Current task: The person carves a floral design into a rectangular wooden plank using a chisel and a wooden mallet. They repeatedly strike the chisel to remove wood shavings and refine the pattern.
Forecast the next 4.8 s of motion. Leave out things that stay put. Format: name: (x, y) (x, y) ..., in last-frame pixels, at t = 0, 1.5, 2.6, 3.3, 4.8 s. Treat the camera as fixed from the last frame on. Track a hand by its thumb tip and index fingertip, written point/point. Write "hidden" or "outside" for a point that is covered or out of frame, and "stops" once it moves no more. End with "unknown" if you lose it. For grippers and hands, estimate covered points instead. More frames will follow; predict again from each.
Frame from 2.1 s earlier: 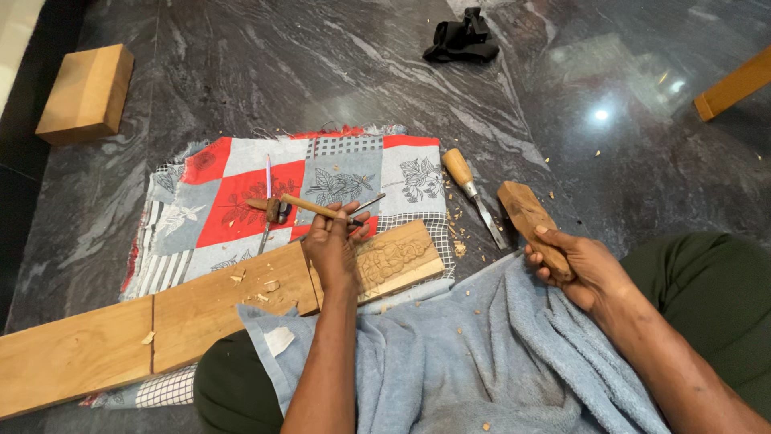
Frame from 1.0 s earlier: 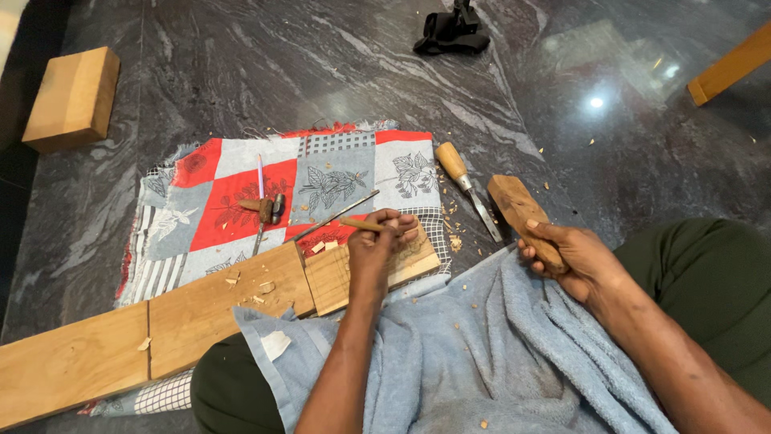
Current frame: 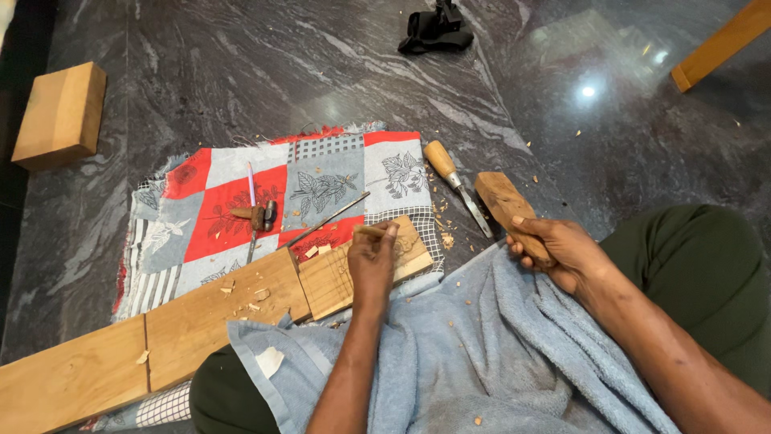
wooden block mallet: (512, 217) (387, 175) (434, 175) (419, 149) (433, 139)
small chisel with thin wooden handle: (376, 231) (379, 245) (362, 243) (390, 237) (390, 231)
left hand: (392, 230)/(391, 229) (398, 241)/(396, 255) (383, 236)/(392, 245) (405, 237)/(400, 246) (406, 236)/(398, 242)
right hand: (518, 219)/(510, 229) (441, 209)/(434, 152) (471, 218)/(467, 158) (462, 198)/(463, 130) (466, 206)/(477, 122)

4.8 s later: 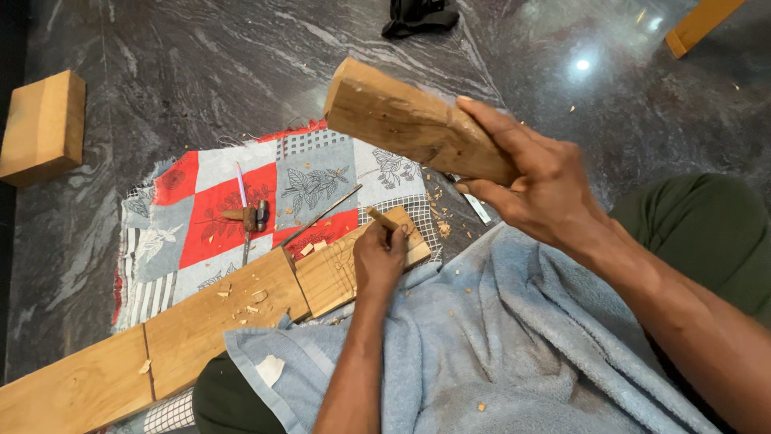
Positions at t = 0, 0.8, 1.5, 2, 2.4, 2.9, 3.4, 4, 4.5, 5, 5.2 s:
wooden block mallet: (422, 125) (449, 151) (452, 142) (408, 138) (417, 140) (402, 173) (458, 153) (487, 181) (495, 181) stops
small chisel with thin wooden handle: (387, 222) (365, 226) (378, 220) (378, 220) (378, 221) (392, 219) (334, 224) (344, 218) (301, 209) (330, 200) (336, 224)
left hand: (403, 226)/(396, 233) (386, 224)/(392, 235) (396, 225)/(394, 238) (396, 225)/(393, 233) (397, 225)/(392, 236) (404, 226)/(398, 230) (343, 216)/(359, 218) (353, 214)/(369, 208) (322, 211)/(321, 223) (340, 219)/(345, 216) (338, 241)/(325, 241)
right hand: (460, 192)/(466, 104) (473, 209)/(480, 136) (477, 202)/(486, 127) (453, 197)/(445, 115) (456, 197)/(451, 117) (451, 193)/(422, 145) (474, 205)/(484, 146) (485, 194)/(488, 193) (495, 187)/(492, 194) stops

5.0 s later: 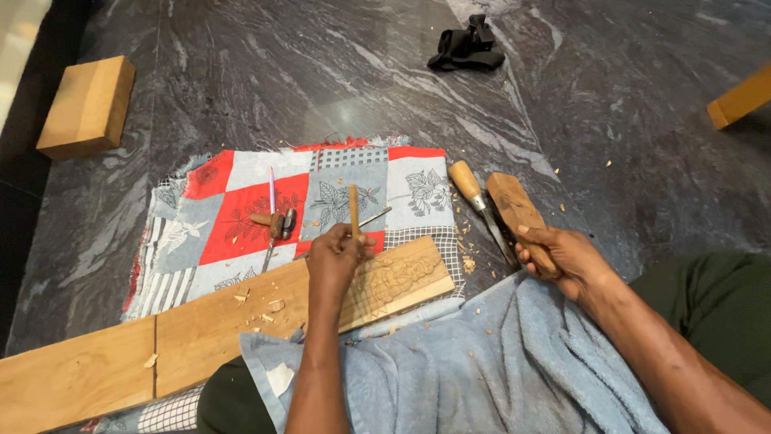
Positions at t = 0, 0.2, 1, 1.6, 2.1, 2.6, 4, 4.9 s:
wooden block mallet: (522, 223) (519, 224) (540, 197) stops
small chisel with thin wooden handle: (354, 217) (354, 241) (323, 283) (313, 302) (313, 302) (331, 272) (251, 285) (251, 285)
large flat chisel with thick wooden handle: (479, 205) (479, 205) (479, 205) (480, 208) (499, 208) (495, 205) (449, 211) (369, 252)
left hand: (359, 236)/(364, 234) (352, 258)/(339, 255) (298, 277)/(281, 276) (405, 305)/(377, 240) (394, 312)/(367, 260) (339, 274)/(329, 260) (372, 196)/(349, 184) (294, 194)/(337, 187)
right hand: (523, 229)/(517, 236) (522, 231)/(517, 236) (528, 214)/(533, 210) (486, 231)/(493, 216) (485, 217)/(486, 226) (494, 214)/(489, 214) (467, 220)/(453, 217) (523, 222)/(555, 196)

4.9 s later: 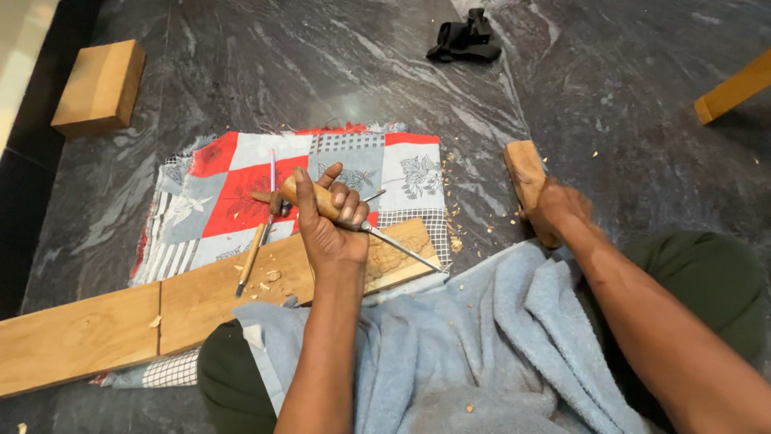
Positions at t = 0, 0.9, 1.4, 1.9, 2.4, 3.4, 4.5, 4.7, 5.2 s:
wooden block mallet: (531, 190) (658, 216) (671, 214) (662, 207) (660, 215) (596, 242) (636, 221) (637, 221) (661, 206)
large flat chisel with thick wooden handle: (359, 223) (504, 252) (498, 249) (498, 244) (502, 250) (497, 249) (507, 250) stops
left hand: (293, 173)/(334, 169) (561, 250)/(545, 229) (555, 233)/(535, 226) (539, 231)/(530, 221) (538, 241)/(535, 227) (533, 236)/(533, 218) (561, 236)/(545, 230) (553, 235)/(540, 226) (551, 244)/(545, 232)
right hand: (516, 213)/(548, 188) (654, 251)/(654, 236) (648, 255)/(664, 239) (651, 264)/(659, 252) (630, 257)/(642, 241) (608, 275)/(623, 220) (631, 248)/(639, 217) (631, 262)/(643, 220) (638, 263)/(648, 235)

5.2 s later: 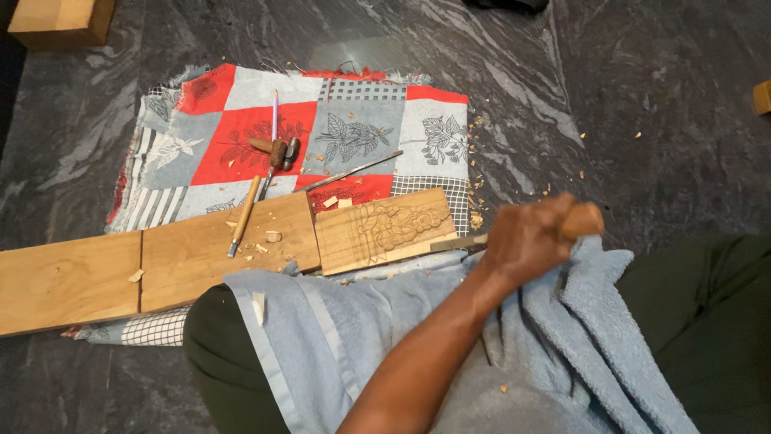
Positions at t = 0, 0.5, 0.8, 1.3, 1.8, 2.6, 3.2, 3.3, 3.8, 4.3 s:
wooden block mallet: (705, 201) (736, 187) (690, 208) (623, 221) (628, 216) (679, 211) (727, 224) (733, 223) (689, 201) (678, 208)
left hand: (570, 229)/(567, 215) (560, 215)/(554, 203) (556, 218)/(553, 204) (554, 211)/(552, 199) (550, 215)/(552, 205) (579, 230)/(584, 222) (558, 221)/(554, 206) (558, 220)/(553, 207) (551, 220)/(552, 208) (548, 219)/(553, 205)
right hand: (661, 257)/(676, 229) (675, 255)/(689, 228) (656, 256)/(665, 230) (638, 252)/(642, 230) (632, 254)/(654, 217) (661, 240)/(672, 214) (708, 247)/(684, 267) (680, 258)/(665, 275) (669, 243)/(679, 227) (648, 245)/(658, 222)

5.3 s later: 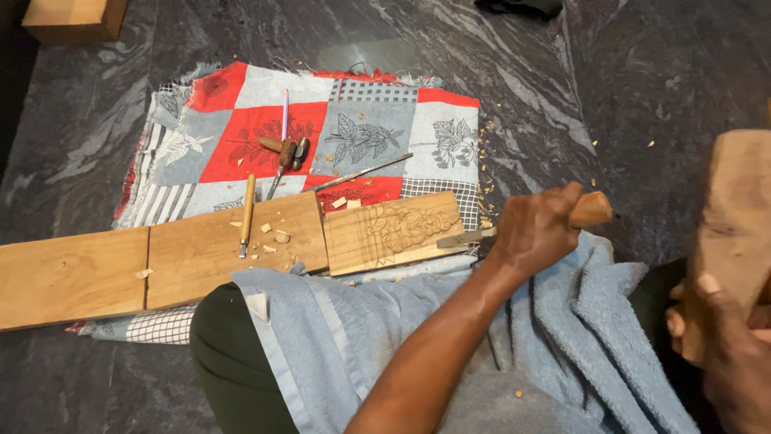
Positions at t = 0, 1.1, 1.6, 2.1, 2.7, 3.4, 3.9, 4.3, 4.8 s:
wooden block mallet: (730, 239) (636, 217) (633, 212) (671, 198) (702, 198) (652, 188) (637, 180) (617, 164) (611, 163)
large flat chisel with thick wooden handle: (528, 224) (522, 221) (517, 224) (528, 228) (530, 223) (520, 211) (517, 209) (515, 205) (511, 205)
left hand: (569, 216)/(572, 198) (561, 208)/(562, 193) (556, 212)/(560, 196) (573, 217)/(591, 204) (605, 222)/(576, 203) (567, 194)/(560, 184) (558, 196)/(553, 178) (556, 189)/(549, 174) (551, 182)/(543, 171)
right hand: (704, 282)/(690, 292) (652, 245)/(668, 204) (650, 238)/(653, 221) (656, 227)/(668, 200) (652, 239)/(681, 217) (661, 248)/(689, 196) (643, 224)/(654, 188) (627, 212)/(647, 167) (625, 202)/(636, 167)

